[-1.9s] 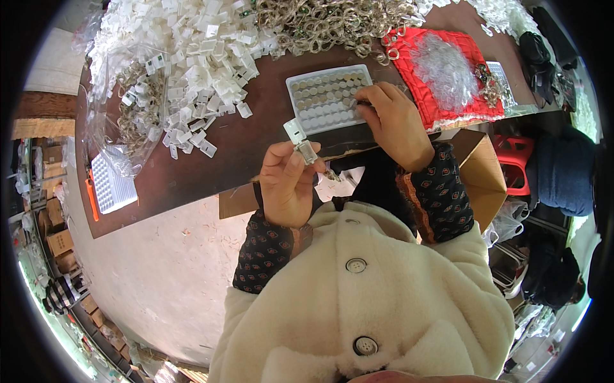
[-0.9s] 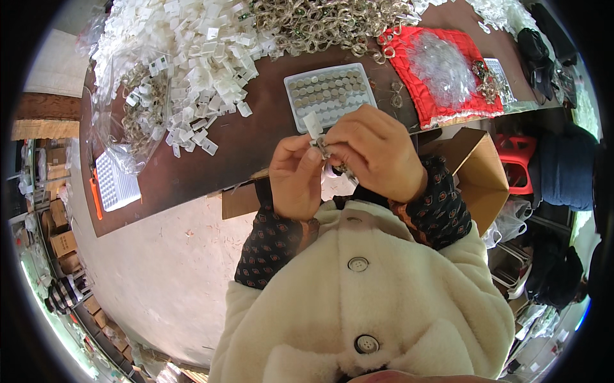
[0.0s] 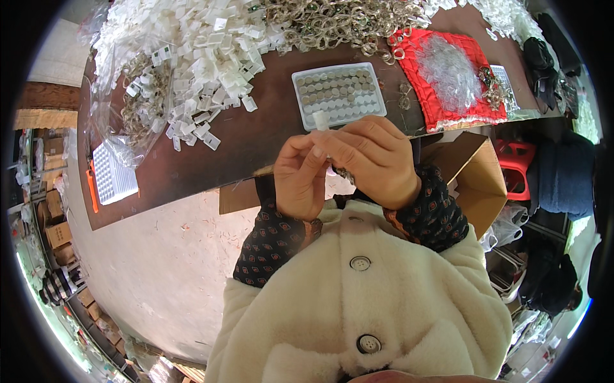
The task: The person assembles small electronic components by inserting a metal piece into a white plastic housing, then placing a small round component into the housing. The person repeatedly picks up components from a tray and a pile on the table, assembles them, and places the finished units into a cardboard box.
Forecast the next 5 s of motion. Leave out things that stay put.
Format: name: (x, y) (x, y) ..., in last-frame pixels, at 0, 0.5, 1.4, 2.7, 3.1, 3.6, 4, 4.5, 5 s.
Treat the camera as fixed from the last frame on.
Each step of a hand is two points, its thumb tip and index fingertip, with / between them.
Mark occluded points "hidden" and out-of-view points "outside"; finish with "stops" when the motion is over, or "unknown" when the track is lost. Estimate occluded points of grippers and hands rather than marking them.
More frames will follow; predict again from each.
white plastic battery housing: (321, 124) (314, 130) (335, 160) (348, 159) (347, 160) (350, 164) (341, 173) (336, 178) (242, 177)
coiled LED wire string: (343, 172) (344, 170) (342, 203) (361, 187) (359, 187) (370, 192) (355, 202) (346, 206) (262, 195)
left hand: (313, 148)/(313, 137) (307, 147)/(305, 134) (314, 169)/(322, 162) (333, 157)/(340, 156) (333, 158)/(341, 157) (332, 169)/(337, 153) (322, 176)/(328, 158) (321, 179)/(321, 167) (231, 176)/(240, 158)
right hand: (343, 155)/(323, 136) (356, 108)/(349, 97) (339, 149)/(331, 135) (443, 112)/(447, 102) (432, 115)/(435, 110) (388, 149)/(384, 142) (368, 163)/(364, 157) (348, 175)/(347, 170) (260, 132)/(250, 118)

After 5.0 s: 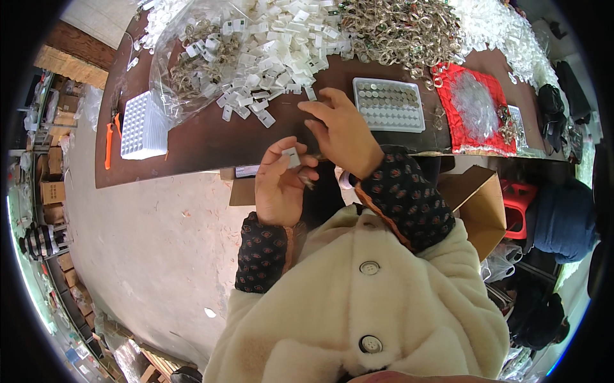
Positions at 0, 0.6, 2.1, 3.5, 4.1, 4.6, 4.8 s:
white plastic battery housing: hidden (328, 132) (368, 155) (357, 152) (351, 138) (346, 136) (347, 134)
coiled LED wire string: hidden hidden (394, 173) (385, 174) (377, 171) stops
left hand: (282, 154)/(292, 141) (323, 134)/(331, 130) (375, 168)/(369, 141) (359, 164)/(349, 154) (349, 151)/(344, 143) (339, 146)/(340, 139) (340, 146)/(341, 137)
right hand: (315, 122)/(309, 107) (363, 162)/(357, 151) (401, 160)/(400, 158) (385, 168)/(388, 152) (387, 147)/(383, 129) (387, 108)/(384, 98) (383, 110)/(383, 101)

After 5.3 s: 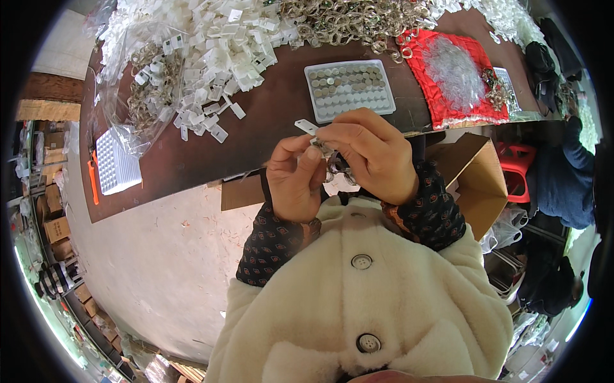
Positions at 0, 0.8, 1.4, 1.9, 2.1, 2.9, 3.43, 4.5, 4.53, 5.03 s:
white plastic battery housing: (314, 136) (305, 132) (309, 143) (328, 164) (327, 164) (329, 159) (351, 156) (345, 163) (345, 163) (247, 170)
coiled LED wire string: (342, 169) (337, 167) (339, 188) (350, 204) (348, 202) (351, 200) (369, 190) (359, 199) (358, 200) (272, 194)
left hand: (308, 151)/(307, 141) (300, 144)/(298, 136) (297, 153)/(307, 144) (308, 167)/(324, 153) (304, 162)/(323, 145) (308, 158)/(331, 154) (335, 156)/(348, 155) (334, 162)/(333, 152) (334, 162)/(332, 153) (231, 168)/(241, 158)
right hand: (337, 140)/(326, 134) (331, 119)/(327, 111) (335, 167)/(329, 143) (341, 169)/(336, 155) (342, 177)/(333, 165) (343, 167)/(339, 160) (432, 112)/(437, 99) (368, 164)/(362, 156) (368, 161)/(365, 152) (263, 134)/(254, 120)

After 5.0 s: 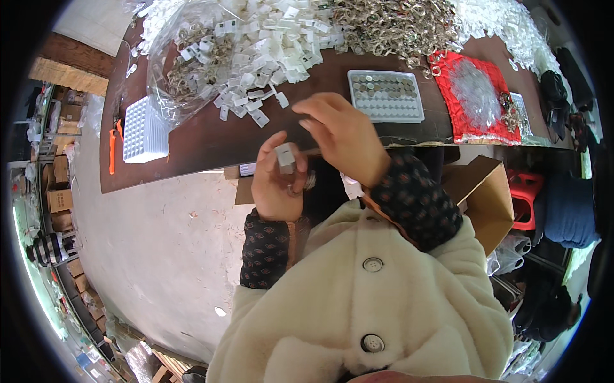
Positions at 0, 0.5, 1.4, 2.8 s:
white plastic battery housing: (278, 96) (283, 96) (349, 132) (378, 136)
coiled LED wire string: hidden hidden (422, 70) (416, 150)
left hand: (271, 150)/(280, 143) (272, 142)/(279, 148) (349, 144)/(354, 134) (381, 152)/(374, 130)
right hand: (307, 122)/(303, 107) (294, 99)/(298, 85) (421, 70)/(427, 66) (416, 148)/(416, 135)

